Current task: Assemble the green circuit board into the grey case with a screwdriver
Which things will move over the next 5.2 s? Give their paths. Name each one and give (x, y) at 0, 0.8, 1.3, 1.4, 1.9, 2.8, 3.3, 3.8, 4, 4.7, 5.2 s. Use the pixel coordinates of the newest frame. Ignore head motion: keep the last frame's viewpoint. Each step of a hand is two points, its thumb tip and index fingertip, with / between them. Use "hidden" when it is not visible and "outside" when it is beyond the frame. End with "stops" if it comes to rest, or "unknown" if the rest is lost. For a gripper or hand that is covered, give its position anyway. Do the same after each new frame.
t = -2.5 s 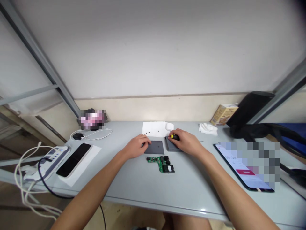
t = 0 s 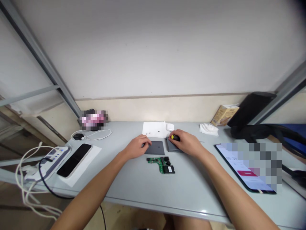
green circuit board: (163, 164) (163, 164) (163, 164) (163, 164) (163, 164) (163, 164) (163, 164) (163, 164) (163, 164) (160, 165) (158, 147)
black and yellow screwdriver: (177, 138) (177, 138) (177, 138) (177, 138) (177, 138) (177, 138) (176, 138) (177, 139) (177, 142) (166, 163) (170, 149)
left hand: (147, 143)/(151, 146) (147, 143)/(151, 146) (146, 142)/(151, 145) (146, 142)/(151, 145) (147, 142)/(151, 145) (147, 142)/(151, 145) (147, 142)/(151, 145) (147, 142)/(151, 145) (146, 141)/(151, 144) (145, 139)/(149, 139) (145, 139)/(149, 135)
right hand: (171, 138)/(170, 139) (171, 138)/(170, 139) (171, 138)/(170, 139) (171, 138)/(170, 139) (171, 138)/(170, 139) (170, 137)/(170, 139) (170, 137)/(170, 139) (171, 138)/(170, 139) (170, 144)/(166, 144) (164, 178)/(160, 165) (162, 156)/(158, 146)

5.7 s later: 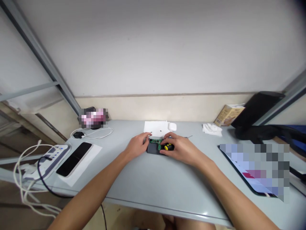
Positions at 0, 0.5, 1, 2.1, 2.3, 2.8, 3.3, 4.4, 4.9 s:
black and yellow screwdriver: (171, 147) (170, 147) (169, 146) (176, 123) (176, 127) (173, 130) (171, 127) (173, 126) (174, 126)
left hand: (148, 138)/(152, 136) (146, 140)/(153, 138) (150, 139)/(155, 138) (163, 155)/(164, 141) (162, 155)/(164, 141) (163, 155)/(164, 143) (163, 152)/(165, 142) (162, 131)/(162, 134) (160, 132)/(160, 133)
right hand: (162, 150)/(162, 147) (162, 151)/(161, 148) (161, 149)/(161, 144) (187, 113)/(179, 121) (181, 118)/(176, 125) (176, 123)/(173, 128) (172, 121)/(171, 125) (176, 118)/(173, 124) (179, 117)/(175, 124)

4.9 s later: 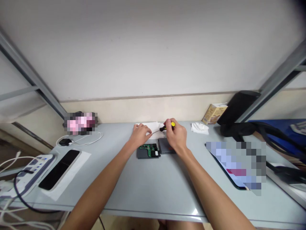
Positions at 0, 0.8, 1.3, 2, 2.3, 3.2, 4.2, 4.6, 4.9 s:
black and yellow screwdriver: (163, 128) (165, 128) (166, 127) (165, 126) (163, 125) (159, 130) (157, 133) (162, 133) (159, 135)
left hand: (151, 134)/(151, 135) (152, 133)/(152, 135) (152, 133)/(156, 130) (151, 133)/(157, 132) (150, 138)/(157, 133) (152, 149)/(154, 135) (155, 159)/(159, 145) (155, 158)/(158, 147) (155, 159)/(156, 149)
right hand: (167, 120)/(164, 126) (171, 118)/(167, 126) (174, 117)/(168, 125) (171, 117)/(168, 121) (166, 119)/(165, 118) (160, 124)/(160, 124) (155, 130)/(156, 130) (157, 125)/(156, 126) (162, 121)/(159, 128)

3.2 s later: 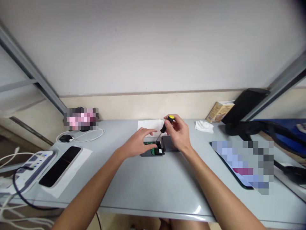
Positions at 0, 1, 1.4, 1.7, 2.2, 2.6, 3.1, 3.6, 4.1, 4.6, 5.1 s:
black and yellow screwdriver: (164, 127) (162, 130) (167, 130) (164, 132) (165, 130) (165, 130) (166, 130) (166, 132) stops
left hand: (156, 146)/(158, 132) (158, 157)/(162, 143) (159, 156)/(162, 145) (158, 156)/(159, 147) (158, 156)/(158, 146) (158, 156)/(156, 147) (159, 157)/(156, 150) stops
right hand: (165, 121)/(165, 120) (160, 127)/(161, 127) (163, 121)/(161, 123) (168, 117)/(165, 125) (169, 117)/(165, 121) (170, 117)/(164, 122) (173, 115)/(167, 121) (172, 115)/(169, 123) (170, 118)/(169, 121) (170, 118)/(170, 123) (165, 121)/(171, 124)

